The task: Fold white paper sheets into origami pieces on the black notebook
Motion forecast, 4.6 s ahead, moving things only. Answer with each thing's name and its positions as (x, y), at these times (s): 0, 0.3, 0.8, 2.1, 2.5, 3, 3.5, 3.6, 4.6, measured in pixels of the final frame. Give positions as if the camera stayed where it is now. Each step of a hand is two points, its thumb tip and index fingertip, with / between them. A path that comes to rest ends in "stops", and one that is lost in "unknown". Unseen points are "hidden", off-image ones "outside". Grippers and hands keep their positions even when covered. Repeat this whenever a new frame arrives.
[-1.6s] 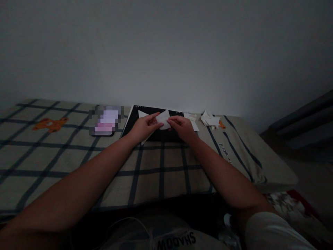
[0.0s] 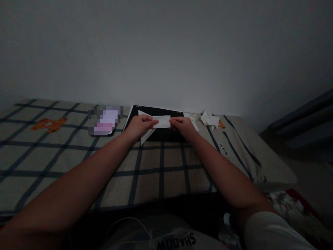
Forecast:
left hand: (159, 122)/(155, 124) (159, 122)/(154, 124) (157, 118)/(156, 119) (159, 123)/(158, 122) (157, 120)/(156, 115) (157, 120)/(154, 122) (161, 121)/(160, 114) (162, 120)/(160, 114) (164, 122)/(161, 122)

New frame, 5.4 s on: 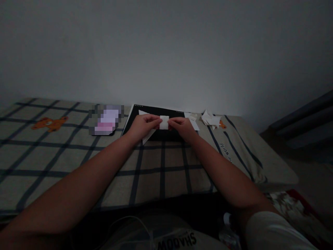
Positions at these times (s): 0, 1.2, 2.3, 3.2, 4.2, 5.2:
left hand: (163, 121)/(161, 120) (164, 123)/(162, 125) (162, 120)/(161, 121) (164, 123)/(162, 123) (165, 125)/(161, 128) (163, 124)/(162, 125)
right hand: (168, 122)/(167, 125) (169, 121)/(168, 124) (167, 122)/(166, 120) (169, 121)/(165, 118) (166, 124)/(165, 124) (166, 125)/(164, 121)

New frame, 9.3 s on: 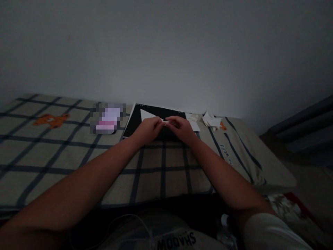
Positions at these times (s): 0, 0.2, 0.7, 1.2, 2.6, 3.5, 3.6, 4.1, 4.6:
larger white paper sheet: (146, 115) (146, 115) (146, 115) (146, 115) (156, 119) (163, 126) (163, 127) (163, 117) (167, 118)
left hand: (165, 123)/(160, 129) (165, 124)/(160, 129) (166, 125)/(164, 129) (165, 125)/(163, 129) (161, 128)/(162, 129) (159, 130)/(162, 121) (157, 128)/(160, 120) (158, 119)/(157, 115) (162, 120)/(162, 116)
right hand: (166, 126)/(165, 121) (166, 128)/(163, 123) (167, 127)/(165, 126) (170, 124)/(168, 124) (173, 126)/(170, 124) (171, 130)/(168, 120) (172, 129)/(170, 119) (174, 121)/(173, 123) (175, 119)/(179, 124)

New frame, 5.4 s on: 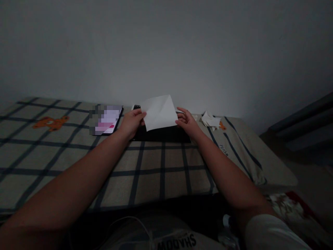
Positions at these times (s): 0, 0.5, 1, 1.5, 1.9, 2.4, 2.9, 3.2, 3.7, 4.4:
larger white paper sheet: (159, 113) (159, 116) (166, 113) (166, 112) (164, 114) (165, 116) (169, 124) (167, 125) (162, 117) (162, 122)
left hand: (147, 114)/(147, 113) (149, 116)/(149, 116) (154, 113)/(157, 115) (157, 121)/(157, 109) (158, 120)/(155, 111) (159, 121)/(158, 116) (164, 134)/(163, 134) (163, 131)/(162, 128) (159, 125)/(159, 123) (161, 125)/(157, 131)
right hand: (176, 122)/(175, 111) (176, 122)/(175, 121) (177, 118)/(181, 124) (177, 118)/(180, 123) (175, 119)/(178, 120) (178, 116)/(177, 116) (180, 114)/(185, 117) (176, 114)/(181, 116) (165, 113)/(165, 112) (165, 115)/(165, 115)

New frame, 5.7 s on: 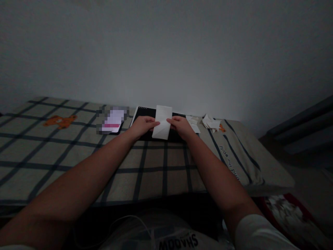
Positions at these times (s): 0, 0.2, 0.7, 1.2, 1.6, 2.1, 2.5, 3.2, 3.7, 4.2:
larger white paper sheet: (163, 122) (163, 122) (162, 123) (162, 123) (162, 125) (163, 126) (160, 121) (161, 118) (160, 116) (158, 114)
left hand: (162, 123)/(159, 125) (161, 121)/(158, 123) (159, 121)/(157, 123) (159, 122)/(156, 123) (159, 122)/(158, 124) (160, 124)/(157, 126) (156, 118)/(155, 121) (157, 120)/(155, 121) (155, 118)/(155, 120) (154, 115)/(152, 118)
right hand: (166, 120)/(168, 122) (166, 120)/(168, 122) (168, 118)/(168, 120) (169, 117)/(169, 119) (170, 115)/(171, 117) (172, 113)/(172, 116) (166, 119)/(166, 120) (167, 118)/(167, 119) (165, 120)/(166, 121) (164, 123)/(164, 123)

